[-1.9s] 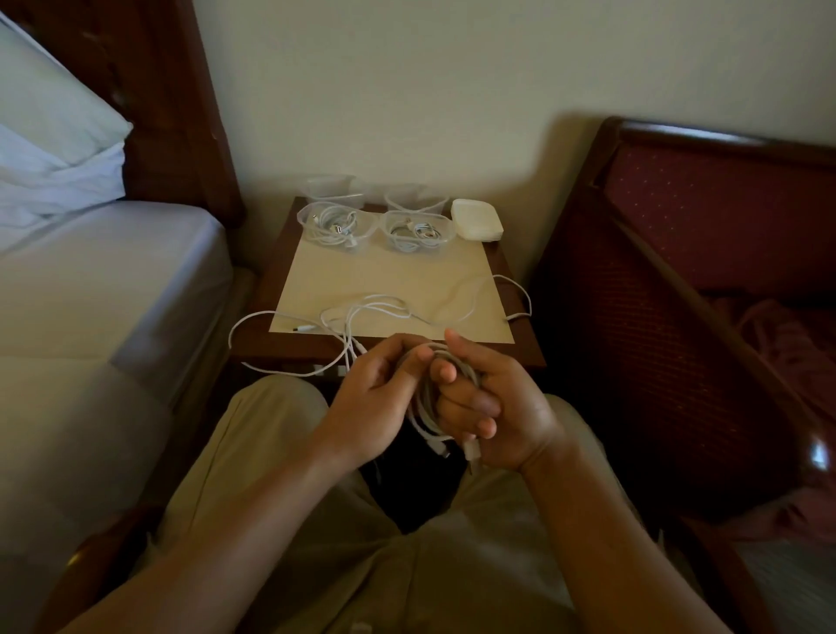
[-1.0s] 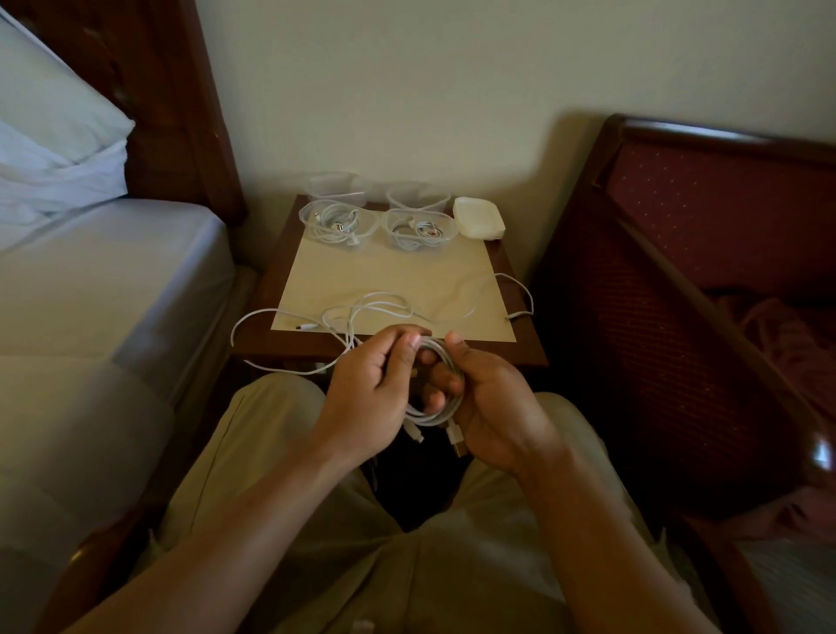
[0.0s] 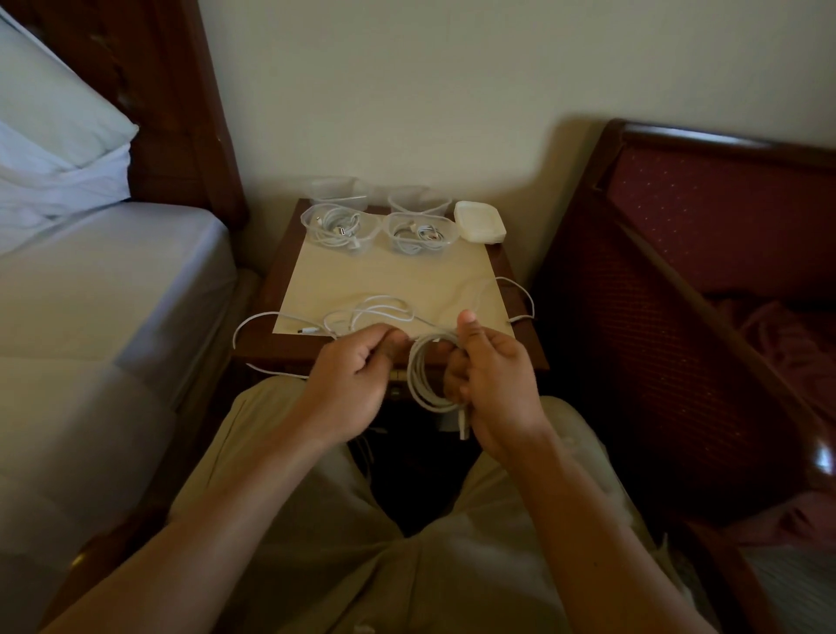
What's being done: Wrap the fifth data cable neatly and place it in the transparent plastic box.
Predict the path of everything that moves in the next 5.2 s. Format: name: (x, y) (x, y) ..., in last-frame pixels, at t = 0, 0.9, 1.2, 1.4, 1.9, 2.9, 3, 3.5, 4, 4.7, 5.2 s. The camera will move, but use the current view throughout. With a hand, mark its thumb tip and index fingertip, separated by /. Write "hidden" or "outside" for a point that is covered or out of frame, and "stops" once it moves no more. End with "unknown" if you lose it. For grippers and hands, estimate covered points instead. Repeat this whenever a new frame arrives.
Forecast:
white data cable: (436, 374) (420, 377) (412, 362) (408, 360) (421, 376) (413, 374) (412, 378) (416, 366) (428, 373) (422, 367) (431, 393)
left hand: (401, 330)/(412, 354) (405, 332)/(421, 344) (392, 320)/(393, 345) (385, 322)/(385, 336) (403, 331)/(422, 354) (392, 327)/(412, 356) (396, 328)/(411, 357) (401, 319)/(400, 353) (416, 329)/(421, 351) (391, 329)/(404, 369) (419, 348)/(424, 380)
right hand: (464, 313)/(456, 361) (463, 373)/(433, 387) (467, 358)/(446, 344) (435, 363)/(426, 350) (428, 381)/(439, 362) (432, 368)/(415, 375) (430, 375)/(404, 371) (414, 364)/(408, 352) (452, 356)/(423, 365) (442, 360)/(427, 375) (438, 392)/(422, 374)

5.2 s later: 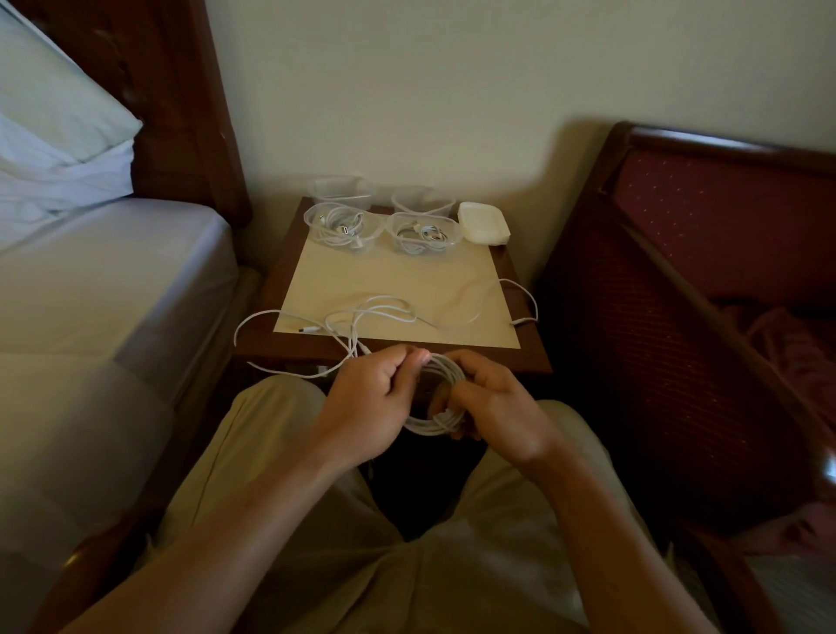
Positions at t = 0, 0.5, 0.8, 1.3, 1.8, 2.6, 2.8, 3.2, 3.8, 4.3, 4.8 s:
white data cable: (434, 395) (427, 381) (441, 375) (429, 387) (433, 385) (439, 395) (433, 382) (404, 348) (406, 365) (408, 361) (414, 359)
left hand: (423, 349)/(427, 381) (401, 332)/(415, 381) (412, 363)/(438, 359) (405, 377)/(428, 365) (426, 380)/(441, 373) (417, 371)/(438, 370) (408, 336)/(431, 351) (364, 300)/(394, 311) (373, 320)/(395, 334) (373, 323)/(395, 341) (382, 327)/(398, 351)
right hand: (441, 394)/(425, 376) (455, 349)/(435, 361) (471, 337)/(444, 354) (451, 353)/(439, 369) (455, 348)/(454, 376) (464, 342)/(420, 373) (471, 361)/(417, 371) (425, 373)/(397, 377) (424, 390)/(419, 417) (419, 369)/(412, 395) (442, 353)/(417, 369)

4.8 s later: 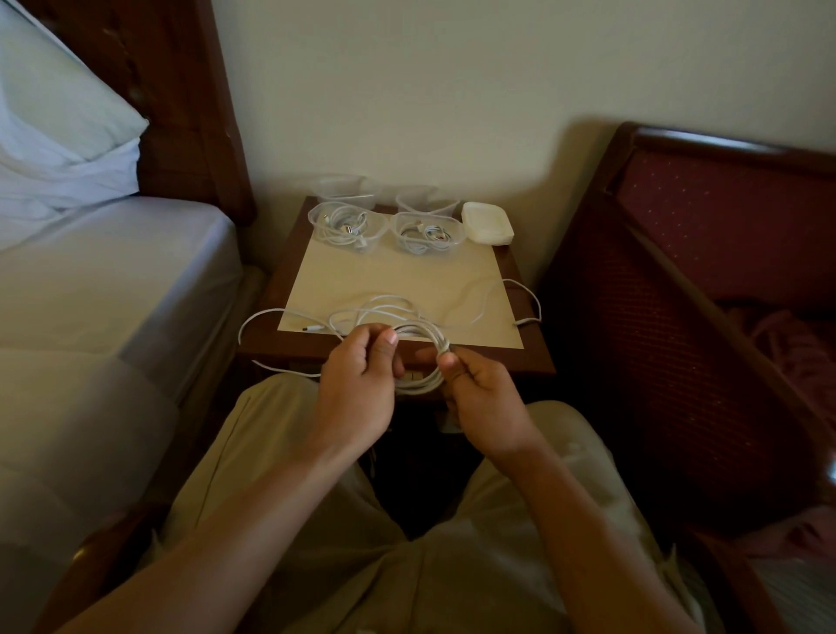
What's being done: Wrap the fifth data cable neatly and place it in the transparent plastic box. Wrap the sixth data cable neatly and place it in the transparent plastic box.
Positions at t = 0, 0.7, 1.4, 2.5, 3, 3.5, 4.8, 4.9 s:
white data cable: (418, 358) (429, 335) (442, 231) (427, 189) (416, 215) (423, 210) stops
left hand: (387, 326)/(402, 351) (417, 328)/(427, 329) (425, 209)/(433, 231) (400, 202)/(392, 204) (403, 201)/(392, 206) (409, 188)/(411, 189) (348, 301)/(367, 285) (346, 309)/(355, 291)
right hand: (446, 352)/(421, 369) (448, 334)/(436, 343) (457, 239)/(454, 241) (438, 190)/(440, 188) (426, 212)/(428, 213) (455, 189)/(446, 191) (351, 359)/(386, 312) (353, 356)/(380, 325)

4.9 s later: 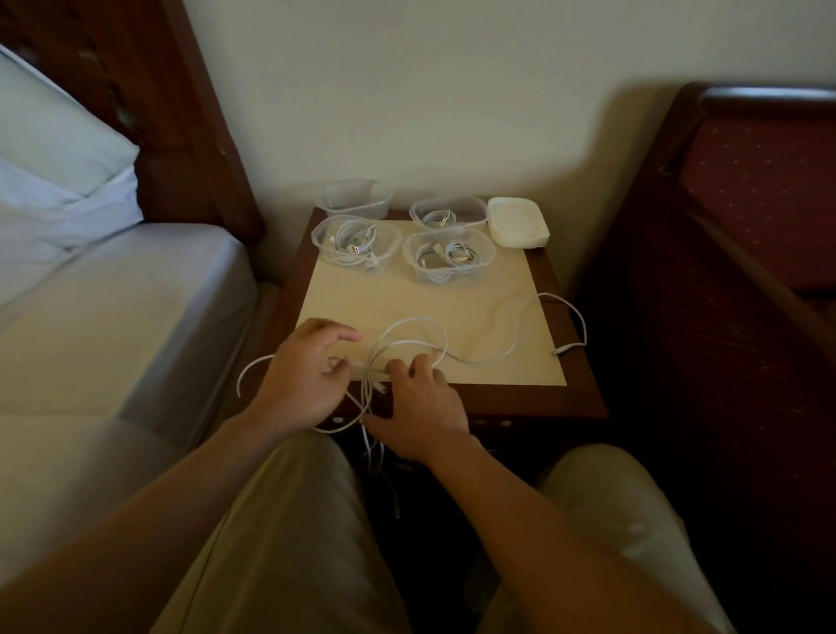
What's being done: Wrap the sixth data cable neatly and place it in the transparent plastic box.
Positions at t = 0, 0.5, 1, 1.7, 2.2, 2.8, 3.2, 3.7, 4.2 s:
white data cable: (367, 373) (380, 370) (397, 327) (351, 327) (362, 261) (402, 250) (402, 300) (431, 333) (459, 374)
white data cable: (466, 361) (466, 361) (458, 329) (430, 321) (438, 293) (433, 363) stops
left hand: (350, 360)/(359, 337) (378, 414)/(378, 377) (361, 331)/(393, 318) (329, 364)/(344, 323) (295, 256)/(332, 243) (396, 252)/(378, 277) (411, 313)/(416, 299) (421, 309)/(418, 294) (431, 391)/(429, 416)
right hand: (362, 413)/(392, 369) (411, 369)/(413, 376) (446, 343)/(452, 324) (400, 350)/(401, 357) (461, 292)/(454, 306) (486, 316)/(514, 269) (422, 319)/(419, 289) (472, 319)/(467, 329) (456, 406)/(419, 398)

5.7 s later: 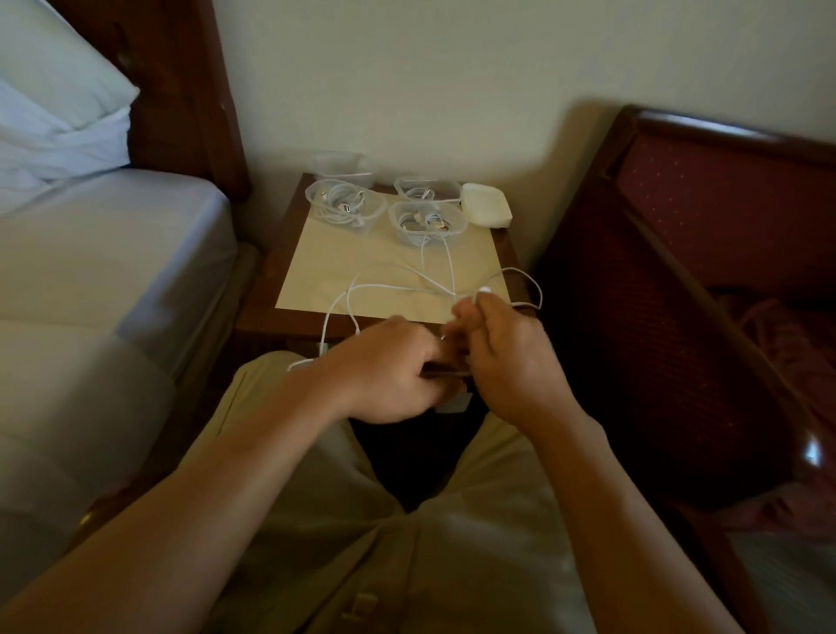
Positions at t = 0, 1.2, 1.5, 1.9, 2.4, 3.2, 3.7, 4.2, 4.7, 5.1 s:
white data cable: (457, 342) (449, 379) (459, 380) (481, 343) (465, 387) (478, 340) (456, 350) (450, 396) (431, 373) (422, 371)
left hand: (461, 379)/(462, 390) (441, 363)/(441, 358) (451, 317)/(464, 331) (467, 366)/(480, 381) (435, 357)/(441, 345) (461, 333)/(478, 353) (444, 373)/(421, 378) (457, 337)/(446, 357) (430, 317)/(421, 334) (430, 323)/(416, 329)
right hand: (474, 311)/(459, 325) (451, 349)/(446, 397) (470, 313)/(442, 350) (511, 288)/(474, 278) (456, 344)/(441, 387) (505, 284)/(480, 291) (446, 359)/(443, 383) (452, 321)/(436, 379) (442, 313)/(418, 346) (462, 360)/(446, 362)

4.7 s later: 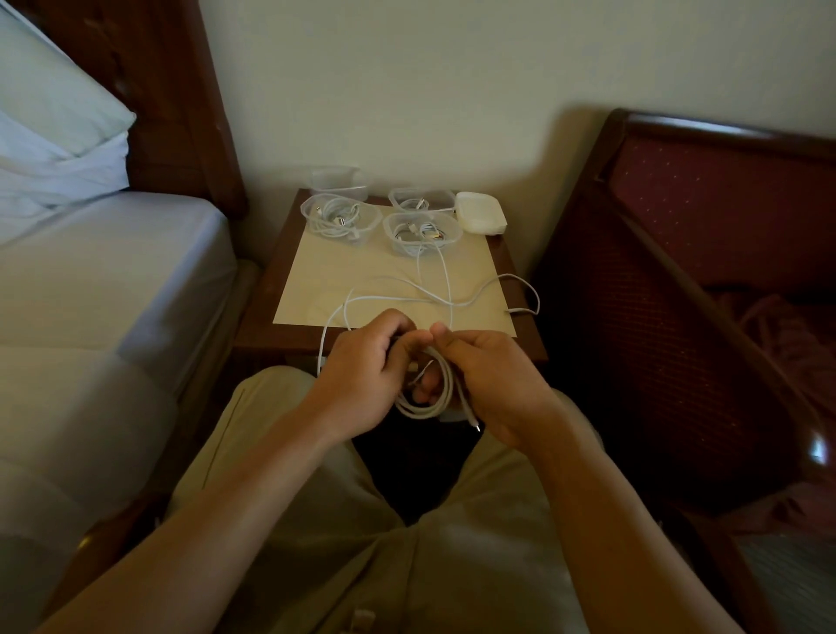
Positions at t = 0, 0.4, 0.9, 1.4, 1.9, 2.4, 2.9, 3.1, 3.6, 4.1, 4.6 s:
white data cable: (426, 384) (417, 383) (420, 373) (425, 381) (416, 368) (399, 365) (415, 386) (414, 383) (417, 383) (416, 374) (408, 368)
left hand: (422, 329)/(415, 345) (422, 334)/(409, 341) (416, 320)/(414, 338) (426, 331)/(425, 349) (419, 322)/(416, 341) (395, 312)/(390, 341) (421, 333)/(419, 355) (421, 329)/(414, 355) (419, 334)/(415, 355) (417, 327)/(418, 339) (412, 320)/(401, 329)
right hand: (435, 324)/(412, 357) (457, 370)/(440, 373) (419, 360)/(431, 353) (419, 362)/(433, 367) (424, 352)/(429, 352) (438, 388)/(415, 364) (434, 400)/(428, 395) (440, 393)/(424, 394) (442, 374)/(435, 387) (441, 359)/(429, 378) (423, 344)/(411, 371)

